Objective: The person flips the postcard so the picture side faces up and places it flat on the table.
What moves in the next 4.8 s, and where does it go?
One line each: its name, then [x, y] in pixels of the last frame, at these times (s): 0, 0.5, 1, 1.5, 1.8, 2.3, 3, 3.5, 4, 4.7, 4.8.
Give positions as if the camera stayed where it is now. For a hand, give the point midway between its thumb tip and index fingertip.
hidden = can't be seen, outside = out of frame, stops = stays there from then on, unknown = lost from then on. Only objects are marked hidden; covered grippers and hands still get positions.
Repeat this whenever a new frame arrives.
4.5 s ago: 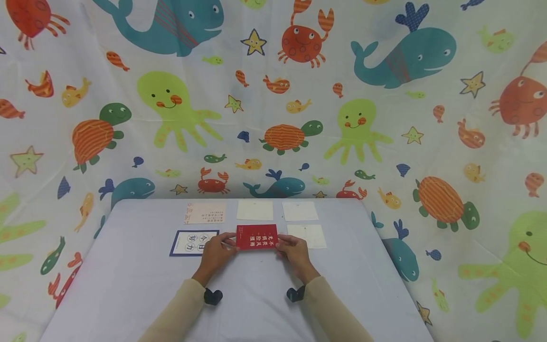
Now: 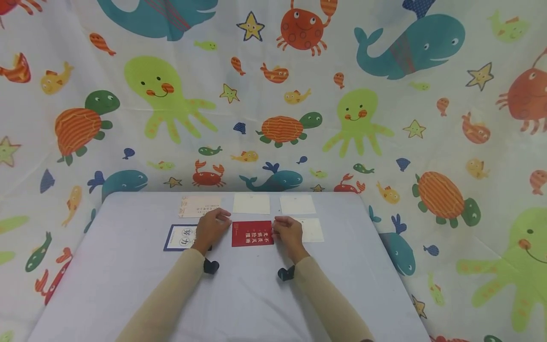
left hand: [224, 219] [225, 212] [225, 207] [225, 205] [226, 206] [225, 206] [222, 202] stops
right hand: [269, 221] [266, 211] [263, 206] [262, 206] [261, 207] [262, 206] stops

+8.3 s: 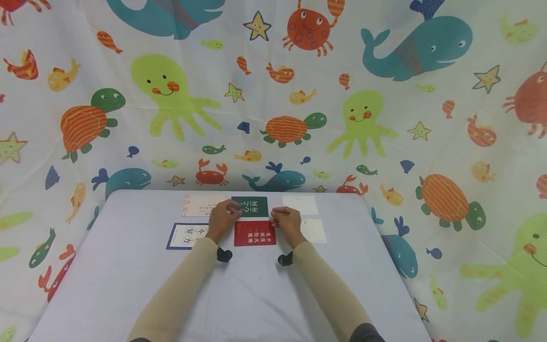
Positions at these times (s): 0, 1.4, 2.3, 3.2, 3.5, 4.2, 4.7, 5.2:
left hand: [234, 210] [253, 211] [264, 210] [273, 210] [275, 210] stops
right hand: [268, 211] [281, 214] [292, 211] [305, 208] [307, 208] [313, 209] stops

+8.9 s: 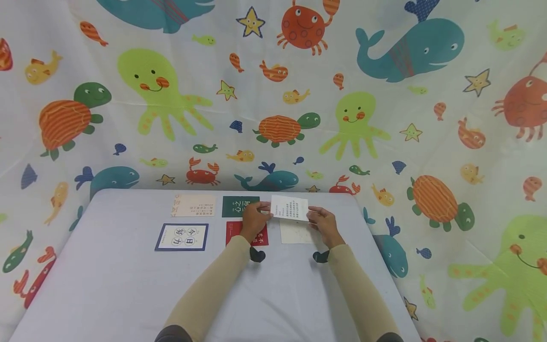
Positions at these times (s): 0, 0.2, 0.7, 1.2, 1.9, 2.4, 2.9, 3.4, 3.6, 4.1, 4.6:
left hand: [267, 209] [266, 210] [265, 211] [265, 212] [266, 211] [266, 211] [266, 212] [267, 213] [269, 215] [271, 218] [272, 220]
right hand: [304, 211] [302, 212] [301, 215] [301, 215] [303, 217] [303, 216] [304, 216] [304, 216] [303, 218] [302, 221] [301, 222]

